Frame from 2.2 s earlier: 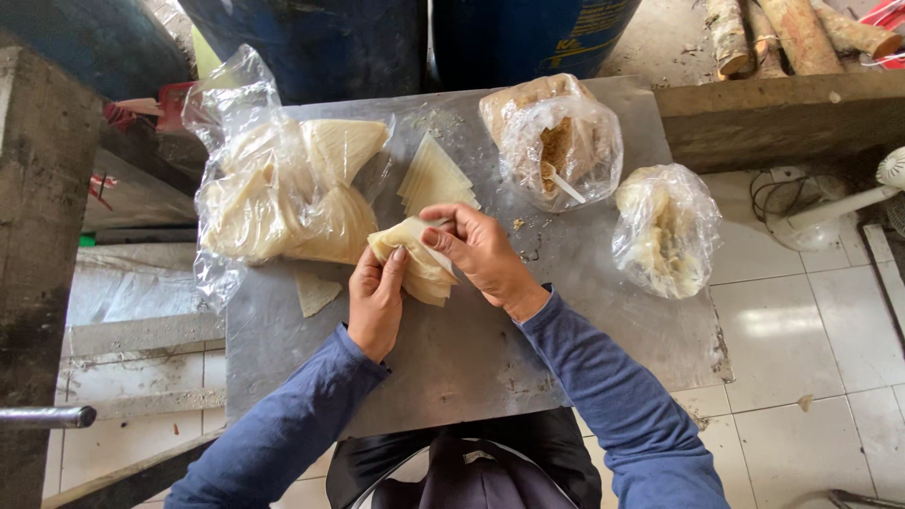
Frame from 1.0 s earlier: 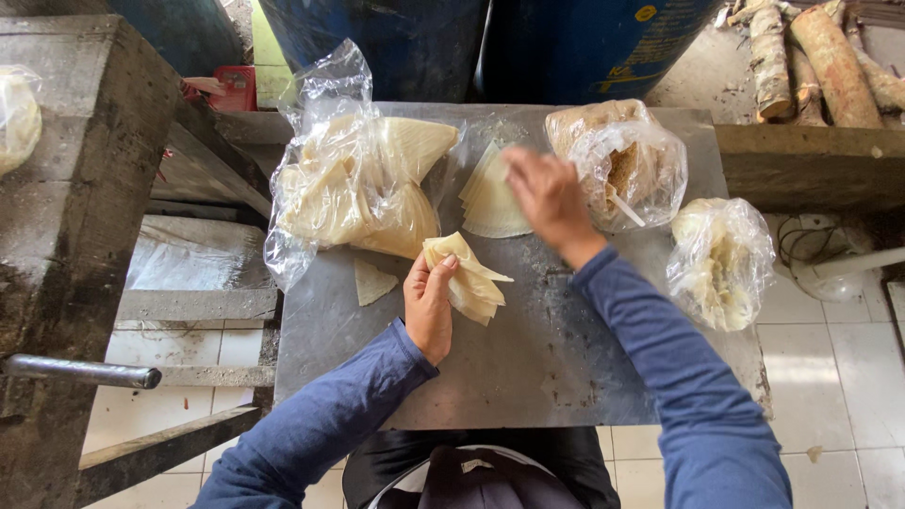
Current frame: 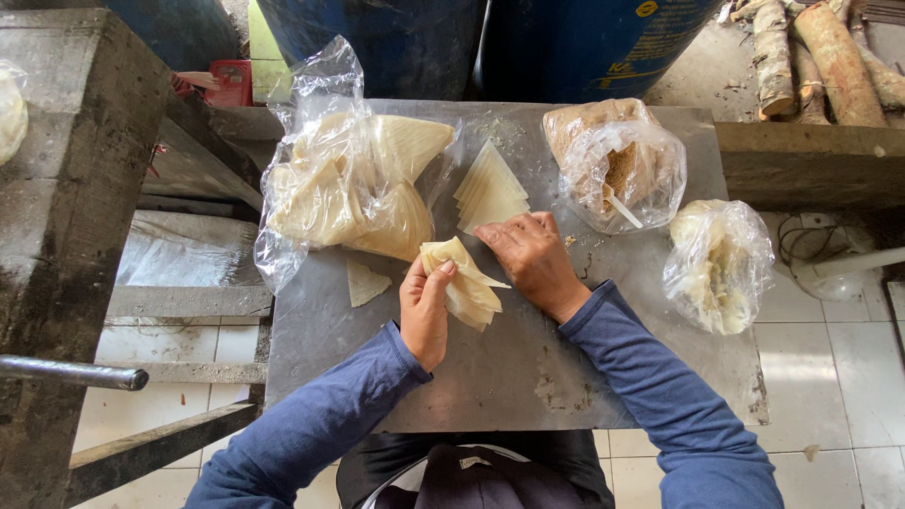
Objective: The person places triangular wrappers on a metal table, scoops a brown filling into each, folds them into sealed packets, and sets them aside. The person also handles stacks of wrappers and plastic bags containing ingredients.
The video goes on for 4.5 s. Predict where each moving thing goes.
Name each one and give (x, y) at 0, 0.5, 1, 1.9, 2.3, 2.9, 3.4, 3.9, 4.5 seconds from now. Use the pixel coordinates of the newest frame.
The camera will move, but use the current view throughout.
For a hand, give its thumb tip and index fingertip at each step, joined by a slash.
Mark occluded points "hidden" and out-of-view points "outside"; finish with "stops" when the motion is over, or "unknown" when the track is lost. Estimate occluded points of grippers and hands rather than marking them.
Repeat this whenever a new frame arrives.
stack of triangular wrappers: (464, 280) (464, 281) (462, 276) (457, 273) (458, 272) (459, 272) (471, 261) (471, 260) (465, 265)
pale triangular wrapper: hidden hidden (475, 268) (491, 218) stops
left hand: (447, 265)/(455, 256) (449, 265)/(456, 255) (457, 260)/(462, 250) (441, 253)/(450, 246) (442, 253)/(451, 245) (444, 253)/(452, 245) (459, 264)/(468, 243) (467, 261)/(474, 248) (464, 261)/(467, 248)
right hand: (491, 245)/(477, 228) (488, 248)/(477, 231) (485, 278)/(482, 255) (508, 240)/(496, 229) (506, 252)/(494, 240) (502, 257)/(491, 244) (490, 271)/(493, 243) (484, 274)/(489, 243) (480, 280)/(486, 250)

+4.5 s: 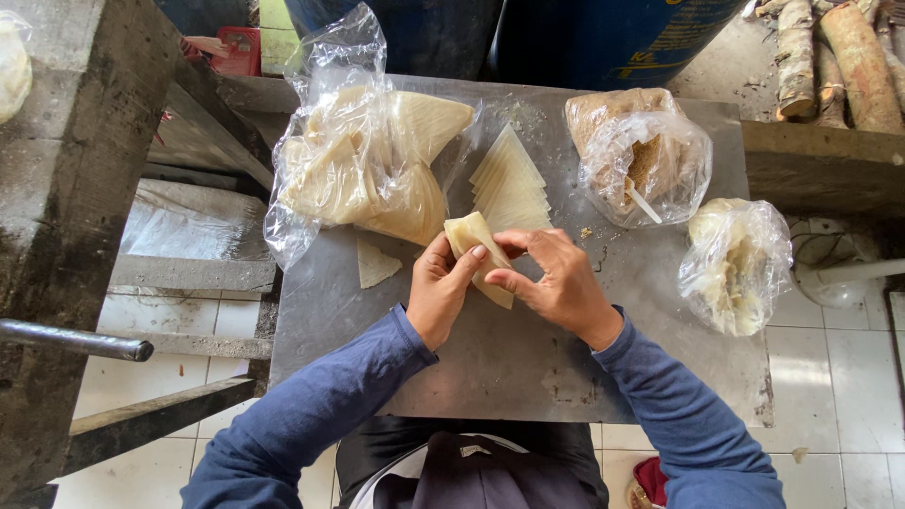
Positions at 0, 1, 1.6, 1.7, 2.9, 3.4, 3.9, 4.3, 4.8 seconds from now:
pale triangular wrapper: (489, 256) (509, 219) (514, 219) (516, 219) hidden hidden hidden hidden hidden
right hand: (496, 270)/(503, 240) (525, 227)/(514, 214) (513, 260)/(503, 245) (513, 260)/(504, 246) (517, 259)/(517, 241) (508, 261)/(503, 238) (509, 266)/(507, 255) (513, 261)/(508, 255) (515, 258)/(510, 252)

